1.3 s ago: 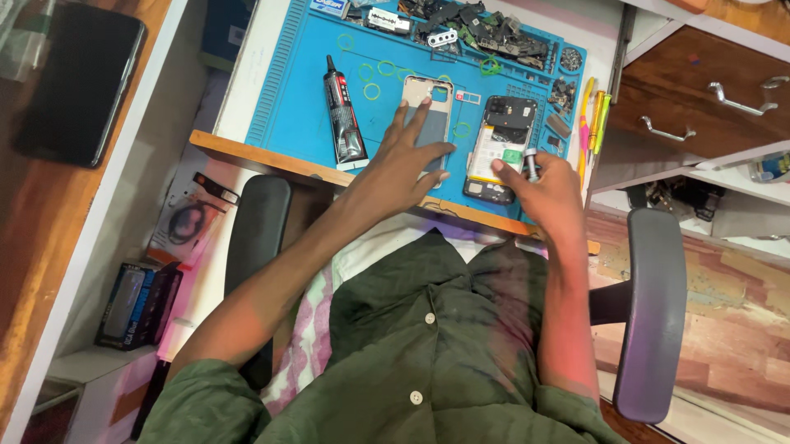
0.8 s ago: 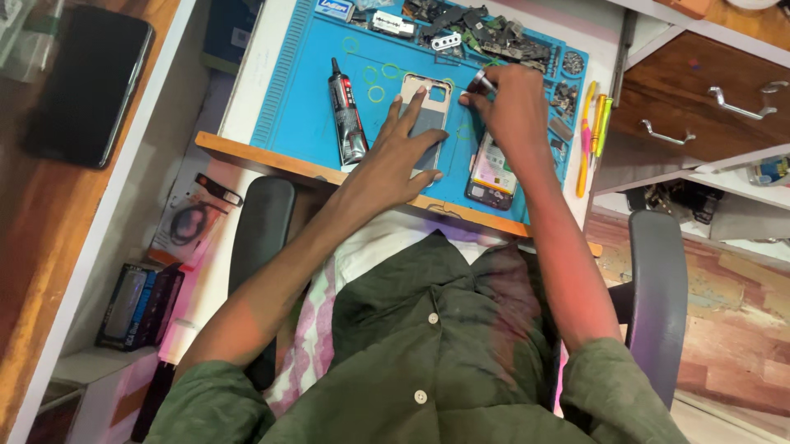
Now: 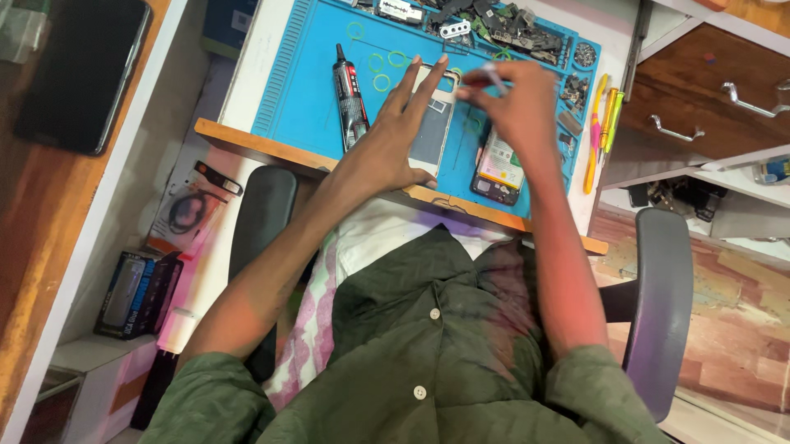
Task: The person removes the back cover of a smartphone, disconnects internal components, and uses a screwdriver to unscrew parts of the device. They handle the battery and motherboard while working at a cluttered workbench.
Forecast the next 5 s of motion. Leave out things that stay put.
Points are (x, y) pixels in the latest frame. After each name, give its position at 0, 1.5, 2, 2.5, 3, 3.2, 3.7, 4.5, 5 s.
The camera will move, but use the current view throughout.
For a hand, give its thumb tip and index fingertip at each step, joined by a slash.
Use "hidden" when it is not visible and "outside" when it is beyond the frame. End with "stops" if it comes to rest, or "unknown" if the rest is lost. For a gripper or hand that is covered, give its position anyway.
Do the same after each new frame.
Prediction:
opened smartphone with exposed battery: (501, 154) (470, 137) stops
silver precision screwdriver: (496, 79) (516, 106) (554, 77) (536, 73) (512, 92) (527, 91) stops
small SIM card tray: (452, 76) hidden (432, 101) stops
left hand: (435, 188)/(440, 61) (443, 195)/(454, 116) (447, 194)/(473, 141) (446, 195)/(470, 135) (445, 190)/(468, 134) (440, 187)/(466, 140) stops
right hand: (460, 97)/(470, 81) (484, 112)/(523, 87) (535, 84)/(579, 36) (519, 86)/(549, 31) (534, 103)/(528, 43) (533, 98)/(544, 41) (549, 102)/(543, 44) (545, 103)/(537, 48) (539, 103)/(538, 46)

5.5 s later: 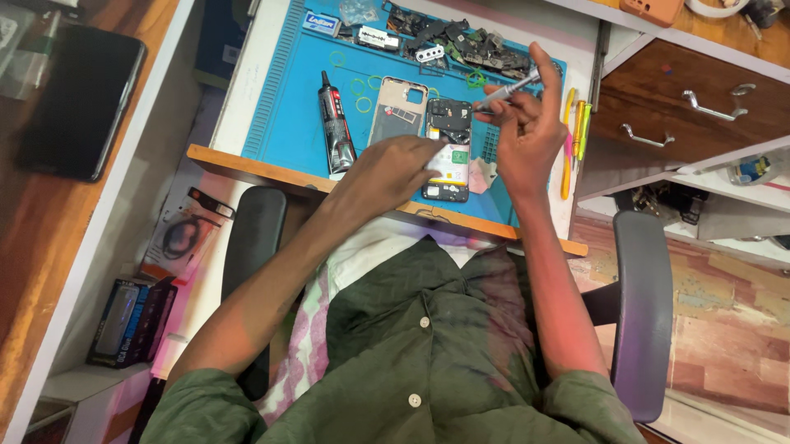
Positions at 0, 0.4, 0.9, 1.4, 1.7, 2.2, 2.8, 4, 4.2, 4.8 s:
silver precision screwdriver: (509, 90) (481, 92) (485, 94) (474, 95) (474, 97) (473, 97) (472, 93) (443, 94) stops
left hand: (433, 178)/(441, 142) (416, 134)/(405, 135) (404, 142)/(399, 138) (446, 194)/(443, 187) (448, 195)/(445, 187) (447, 184)/(438, 178) (411, 135)/(405, 135) (407, 146)/(400, 138) (389, 130)/(384, 117) (410, 148)/(411, 139)
right hand: (496, 100)/(530, 47) (472, 103)/(506, 48) (476, 107)/(492, 55) (493, 107)/(477, 57) (483, 112)/(475, 64) (483, 114)/(476, 62) (464, 102)/(492, 52) (464, 111)/(444, 62) stops

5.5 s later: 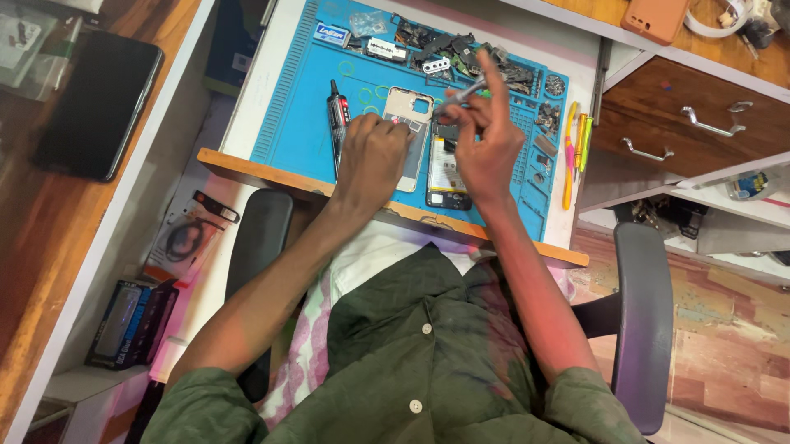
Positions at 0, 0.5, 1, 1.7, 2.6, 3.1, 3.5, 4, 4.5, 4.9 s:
silver precision screwdriver: (460, 96) (481, 69) (470, 72) (448, 82) (452, 85) (443, 86) (473, 81) (505, 85) (501, 89) (498, 85)
left hand: (409, 140)/(404, 140) (412, 153)/(413, 146) (438, 190)/(446, 158) (438, 190)/(447, 159) (439, 189)/(447, 159) (412, 134)/(405, 126) (417, 139)/(405, 131) (401, 139)/(394, 136) (433, 172)/(434, 156) (435, 193)/(438, 155)
right hand: (457, 106)/(483, 54) (471, 79)/(502, 31) (463, 80)/(487, 33) (470, 86)/(452, 40) (466, 90)/(459, 42) (437, 94)/(469, 36) (460, 88)/(493, 34) (495, 90)/(528, 39) (489, 92)/(514, 42) (490, 93)/(511, 44)

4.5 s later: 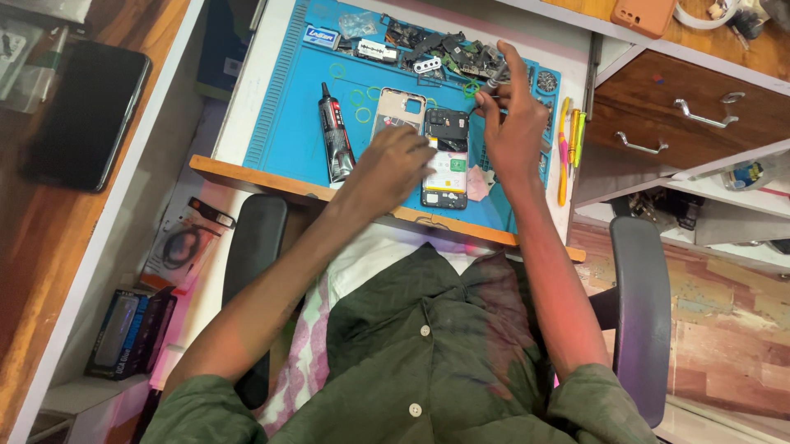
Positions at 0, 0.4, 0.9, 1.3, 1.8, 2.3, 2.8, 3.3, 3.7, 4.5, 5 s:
silver precision screwdriver: (494, 89) (491, 84) (483, 85) (485, 85) (483, 94) (484, 93) (453, 97) (474, 83) (473, 87) (467, 89) (460, 95)
left hand: (428, 173)/(428, 157) (430, 194)/(433, 156) (429, 193)/(433, 154) (428, 193)/(434, 154) (428, 195)/(433, 154) (427, 195)/(432, 155) (423, 160)/(427, 142) (381, 148)/(395, 141) (428, 174)/(429, 161) (432, 180)/(433, 162) (431, 180)/(433, 162)
right hand: (481, 92)/(505, 42) (482, 93)/(502, 43) (465, 94)/(485, 53) (494, 96)/(488, 52) (497, 99)/(495, 50) (499, 95)/(498, 49) (449, 106)/(475, 52) (468, 96)/(486, 46) (464, 97)/(478, 49) (476, 101)/(470, 55) (478, 105)/(471, 53)

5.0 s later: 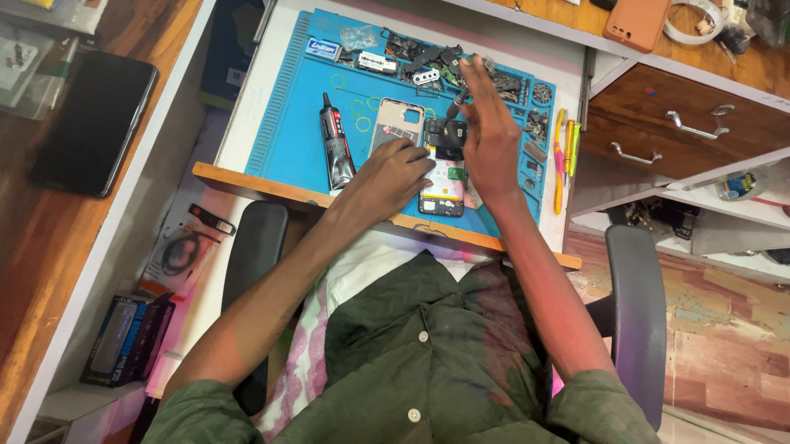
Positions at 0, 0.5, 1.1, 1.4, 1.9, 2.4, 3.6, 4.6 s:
silver precision screwdriver: (457, 104) (441, 110) (484, 115) (486, 117) (508, 103) hidden hidden hidden
black plastic motherboard cover: (446, 134) (446, 134) (446, 133) (446, 133) (455, 123) (432, 116) (395, 121) (395, 117)
left hand: (429, 186)/(430, 168) (414, 143)/(406, 143) (405, 161)/(401, 141) (429, 188)/(431, 164) (426, 189)/(429, 165) (417, 135)/(407, 114) (375, 109)/(377, 104) (435, 220)/(446, 189)
right hand: (473, 113)/(466, 63) (441, 119)/(466, 64) (444, 175)/(444, 125) (454, 144)/(455, 132) (466, 113)/(472, 110) (451, 114)/(452, 115) (411, 106)/(418, 95) (505, 130)/(506, 115)

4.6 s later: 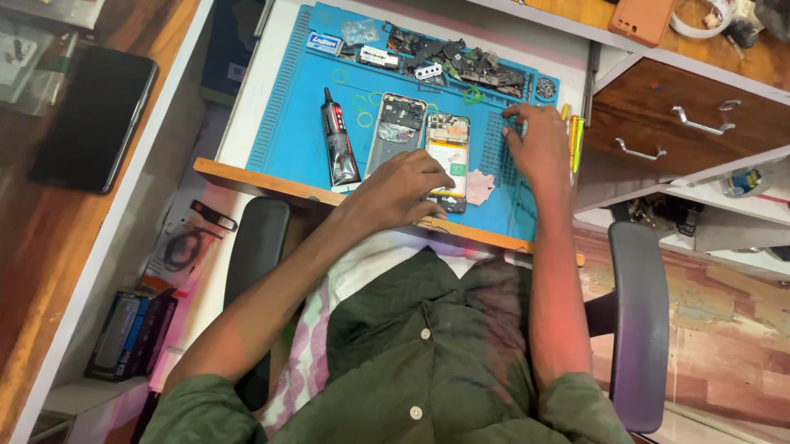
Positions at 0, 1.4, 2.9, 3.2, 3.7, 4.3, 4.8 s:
opened smartphone with exposed battery: (446, 163) (445, 166) (436, 184) (443, 172) (448, 163) (450, 166) (446, 160)
left hand: (438, 219)/(449, 188) (437, 162)/(451, 144) (437, 162)/(431, 147) (420, 145)/(436, 111) (415, 138)/(454, 135) (419, 149)/(463, 146) (411, 143)/(464, 144)
right hand: (508, 129)/(509, 114) (445, 180)/(473, 116) (434, 196)/(457, 135) (452, 184)/(472, 130) (477, 167)/(485, 127) (476, 157)/(481, 145) (479, 154)/(486, 133)

